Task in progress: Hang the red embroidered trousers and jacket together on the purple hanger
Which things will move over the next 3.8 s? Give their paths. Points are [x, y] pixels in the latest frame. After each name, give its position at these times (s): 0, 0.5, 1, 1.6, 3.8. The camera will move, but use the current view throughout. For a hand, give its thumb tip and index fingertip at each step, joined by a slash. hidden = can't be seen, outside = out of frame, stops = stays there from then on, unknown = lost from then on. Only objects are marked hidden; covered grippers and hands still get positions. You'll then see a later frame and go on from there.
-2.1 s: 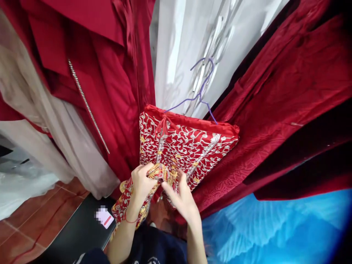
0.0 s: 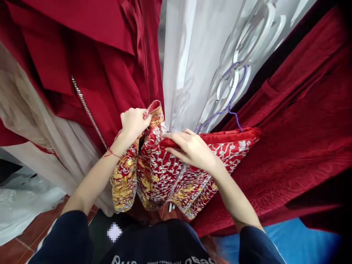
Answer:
red embroidered jacket: [137, 161] [146, 168] [146, 157] [146, 159] [145, 144]
left hand: [152, 115]/[147, 119] [185, 119]/[175, 117] [209, 113]/[193, 105] [203, 114]/[197, 105] [157, 125]/[149, 123]
right hand: [166, 149]/[161, 137] [238, 119]/[231, 127] [218, 136]/[221, 139] [205, 129]/[216, 137] [226, 118]/[225, 119]

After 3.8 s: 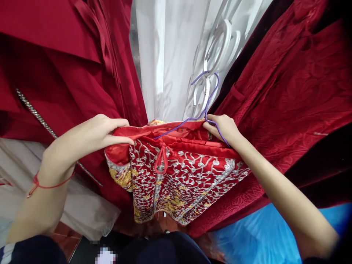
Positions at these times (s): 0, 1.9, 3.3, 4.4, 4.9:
red embroidered jacket: [124, 160] [143, 155] [153, 169] [158, 164] [154, 166]
right hand: [203, 121]/[204, 122] [210, 115]/[207, 119] [211, 137]/[215, 129] [239, 112]/[238, 121] [221, 140]/[225, 139]

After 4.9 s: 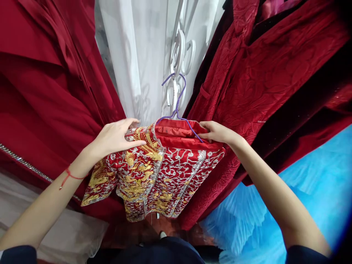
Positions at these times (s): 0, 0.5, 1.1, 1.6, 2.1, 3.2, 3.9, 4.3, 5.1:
red embroidered jacket: [135, 169] [138, 167] [143, 152] [146, 141] [148, 139] [146, 143] [225, 193] [232, 200] [228, 212]
red embroidered trousers: [181, 172] [186, 179] [187, 191] [179, 188] [175, 186] [177, 197] [208, 246] outside outside
purple hanger: [177, 110] [175, 108] [175, 110] [170, 108] [169, 108] [169, 108] [168, 114] [168, 115] [172, 115]
left hand: [146, 140]/[139, 126] [200, 145]/[195, 132] [196, 158]/[189, 140] [187, 158]/[180, 140] [185, 156]/[178, 137] [191, 155]/[182, 138] [191, 160]/[181, 149] [196, 169]/[186, 145] [215, 187]/[205, 159]
right hand: [195, 135]/[198, 134] [209, 130]/[206, 131] unknown

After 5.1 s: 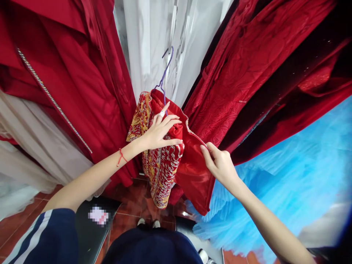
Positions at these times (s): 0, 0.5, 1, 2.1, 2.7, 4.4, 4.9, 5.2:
red embroidered jacket: [190, 161] [188, 160] [190, 159] [177, 140] [172, 141] [165, 137] [164, 132] [166, 133]
red embroidered trousers: [164, 165] [158, 165] [163, 165] [148, 154] stops
left hand: [182, 140]/[183, 124] [174, 144]/[173, 131] [192, 140]/[185, 122] [161, 158]/[162, 150] [155, 172]/[158, 173] [186, 106]/[186, 99] [154, 112]/[144, 96] [149, 100]/[145, 99]
right hand: [202, 148]/[208, 158] [205, 150]/[214, 162] [203, 142]/[204, 156] [165, 156]/[166, 149] [161, 185]/[165, 186] [158, 166]/[159, 168] [161, 127]/[168, 132] [168, 123]/[169, 129]

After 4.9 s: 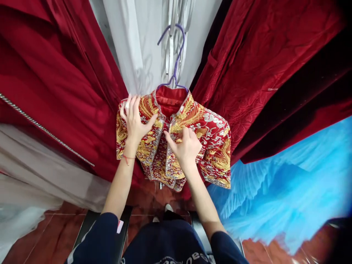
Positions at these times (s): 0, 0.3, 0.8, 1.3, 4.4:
left hand: [158, 117]/[143, 98] [150, 103]/[144, 102] [158, 106]/[153, 95] [161, 118]/[159, 118] [154, 185]/[152, 185]
right hand: [168, 133]/[177, 137] [176, 127]/[178, 133] [173, 127]/[176, 134] [174, 166]/[177, 171] [153, 186]/[156, 192]

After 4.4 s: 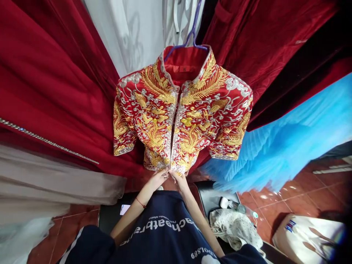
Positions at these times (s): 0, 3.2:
left hand: [168, 168]/[166, 168] [174, 173]/[171, 172]

